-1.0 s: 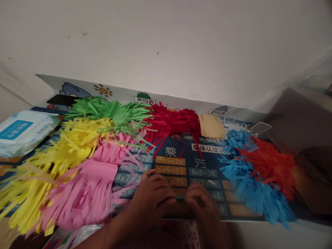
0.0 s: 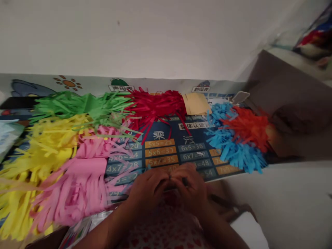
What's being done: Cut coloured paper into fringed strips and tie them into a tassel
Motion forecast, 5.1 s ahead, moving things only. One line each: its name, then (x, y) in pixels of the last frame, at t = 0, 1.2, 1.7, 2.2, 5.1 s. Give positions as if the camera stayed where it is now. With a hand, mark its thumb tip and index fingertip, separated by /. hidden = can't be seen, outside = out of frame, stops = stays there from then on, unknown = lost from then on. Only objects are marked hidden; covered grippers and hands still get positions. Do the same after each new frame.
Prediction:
thin white ribbon: hidden (229, 209) (247, 207) hidden (242, 142)
left hand: (167, 179)/(169, 182) (181, 207)/(183, 211) unknown
right hand: (172, 177)/(171, 181) (299, 204)/(291, 203) outside unknown

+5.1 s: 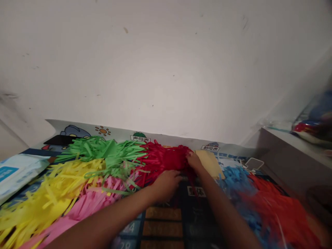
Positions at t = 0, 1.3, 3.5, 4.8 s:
red fringed paper sheet: (170, 160) (169, 159) (190, 246) outside
right hand: (182, 156)/(183, 153) (178, 171)/(179, 167) outside/(228, 248) (186, 242)/outside

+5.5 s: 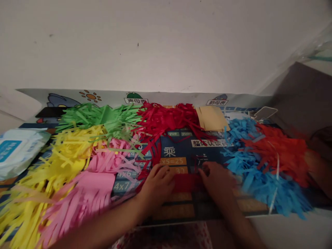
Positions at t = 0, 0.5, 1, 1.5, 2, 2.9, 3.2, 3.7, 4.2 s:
red fringed paper sheet: (184, 183) (178, 182) (176, 181) (176, 179) (180, 179) (176, 176) (176, 177) (177, 176) (177, 179)
left hand: (171, 183)/(173, 182) (167, 187)/(168, 184) (167, 183)/(168, 186) (165, 174)/(163, 181) (169, 180)/(170, 179) (165, 175)/(165, 178) (165, 171)/(162, 176) (168, 180)/(171, 180) (165, 181)/(170, 182)
right hand: (202, 171)/(202, 170) (196, 188)/(187, 184) (184, 188)/(184, 183) (189, 175)/(191, 181) (192, 178)/(192, 176) (190, 176)/(192, 179) (190, 176)/(193, 178) (186, 180)/(185, 179) (183, 180)/(184, 182)

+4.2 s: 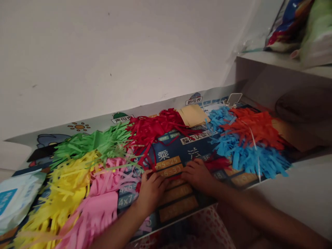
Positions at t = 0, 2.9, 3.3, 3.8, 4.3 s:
red fringed paper sheet: (175, 177) (167, 194) (168, 194) (171, 198) (172, 196)
left hand: (165, 182)/(170, 182) (163, 187)/(168, 186) (165, 188)/(168, 193) (166, 198)/(170, 201) (174, 206)/(173, 203)
right hand: (181, 177)/(182, 178) (202, 128)/(204, 129) (174, 187)/(174, 188) (173, 194)/(174, 193) (174, 204)/(175, 200)

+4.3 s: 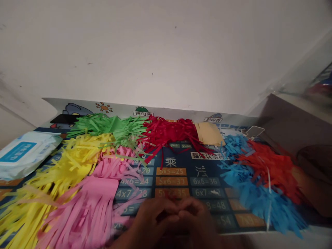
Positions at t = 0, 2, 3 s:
red fringed paper sheet: (176, 206) (186, 211) (155, 224)
thin white ribbon: (270, 194) (294, 187) (162, 206)
left hand: (177, 218)/(177, 215) (187, 209)/(185, 210) (160, 203)/(159, 199)
right hand: (177, 216)/(179, 213) (284, 180)/(278, 183) (169, 204)/(165, 213)

